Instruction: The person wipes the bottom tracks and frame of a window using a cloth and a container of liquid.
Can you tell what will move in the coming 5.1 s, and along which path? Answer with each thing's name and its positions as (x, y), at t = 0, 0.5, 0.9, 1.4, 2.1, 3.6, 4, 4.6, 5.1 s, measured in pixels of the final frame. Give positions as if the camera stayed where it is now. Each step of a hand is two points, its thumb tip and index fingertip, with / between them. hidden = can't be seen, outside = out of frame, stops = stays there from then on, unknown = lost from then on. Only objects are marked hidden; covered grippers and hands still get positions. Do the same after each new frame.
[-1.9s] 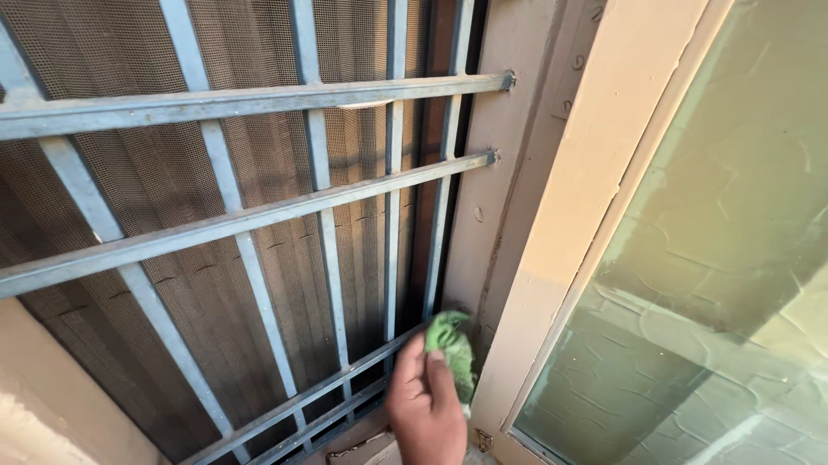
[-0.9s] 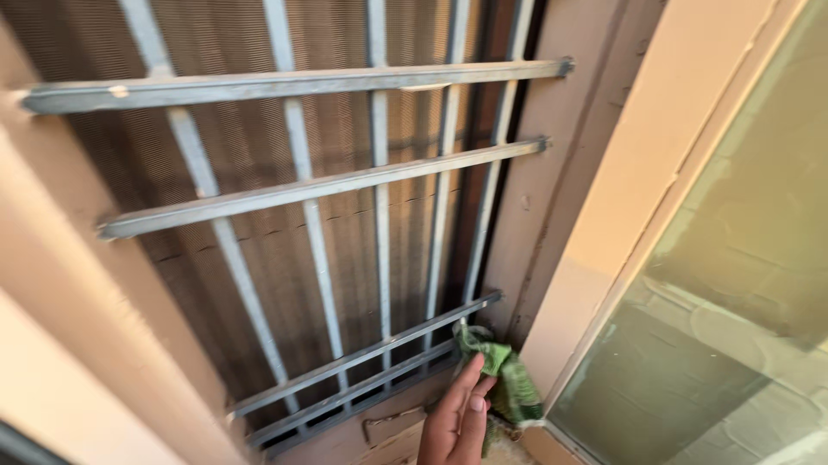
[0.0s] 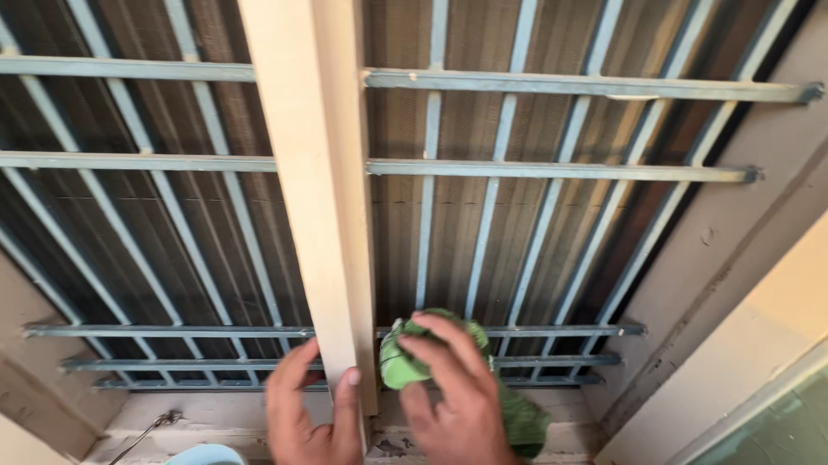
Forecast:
green cloth: (433, 351) (391, 317) (391, 326) (400, 276) (411, 301) (376, 364) (387, 385) (398, 405) (398, 381)
left hand: (349, 371)/(311, 343) (354, 377)/(326, 336) (355, 378)/(338, 344) (357, 371)/(344, 344) (367, 384)/(356, 347) (364, 382)/(340, 341) (358, 372)/(323, 342) (366, 356)/(338, 345) (374, 352)/(339, 351)
right hand: (421, 378)/(414, 342) (389, 346)/(405, 320) (384, 360)/(378, 323) (377, 309)/(390, 245) (388, 336)/(386, 305) (378, 369)/(387, 342) (381, 418)/(387, 371) (380, 416)/(391, 372) (383, 407)/(372, 379)

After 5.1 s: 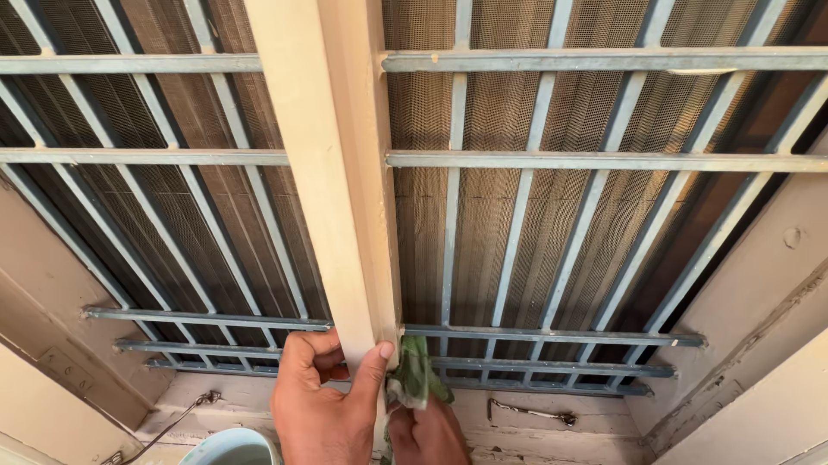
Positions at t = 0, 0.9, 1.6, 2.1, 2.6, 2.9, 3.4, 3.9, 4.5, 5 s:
green cloth: (413, 375) (411, 388) (408, 389) (409, 401) (413, 398) (412, 405) (413, 399) (414, 408) (420, 430) (409, 440)
right hand: (397, 400)/(387, 371) (399, 439)/(384, 372) (406, 438)/(397, 395) (405, 460)/(402, 394) (393, 442)/(393, 429) (394, 456)/(381, 422) (389, 433)/(390, 420) (395, 463)/(392, 440) (420, 426)/(418, 412) (404, 422)/(404, 434)

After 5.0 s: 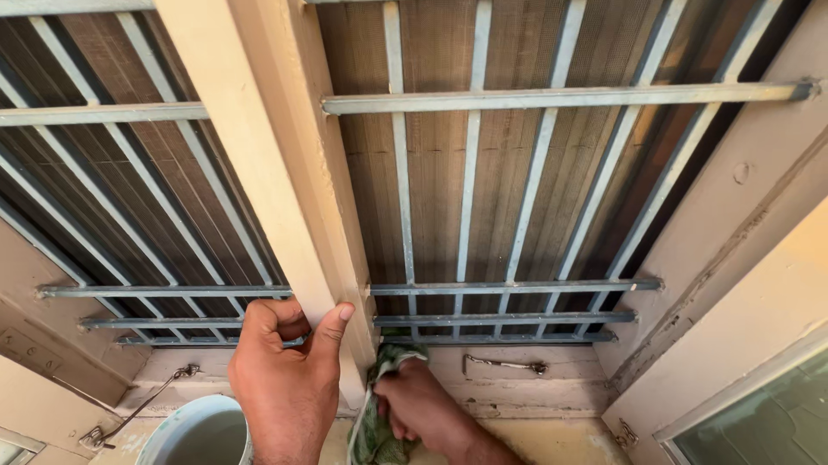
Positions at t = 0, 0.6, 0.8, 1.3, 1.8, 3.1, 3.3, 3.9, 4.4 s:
green cloth: (383, 400) (383, 402) (388, 397) (397, 381) (396, 402) (400, 394) (389, 396) (395, 400) (400, 401)
right hand: (377, 384)/(378, 396) (380, 388)/(391, 394) (389, 400)/(387, 394) (401, 378)/(410, 363) (419, 351)/(425, 361) (439, 361)/(439, 345) (419, 355)/(418, 340) (424, 365)/(423, 335) (446, 358)/(435, 335)

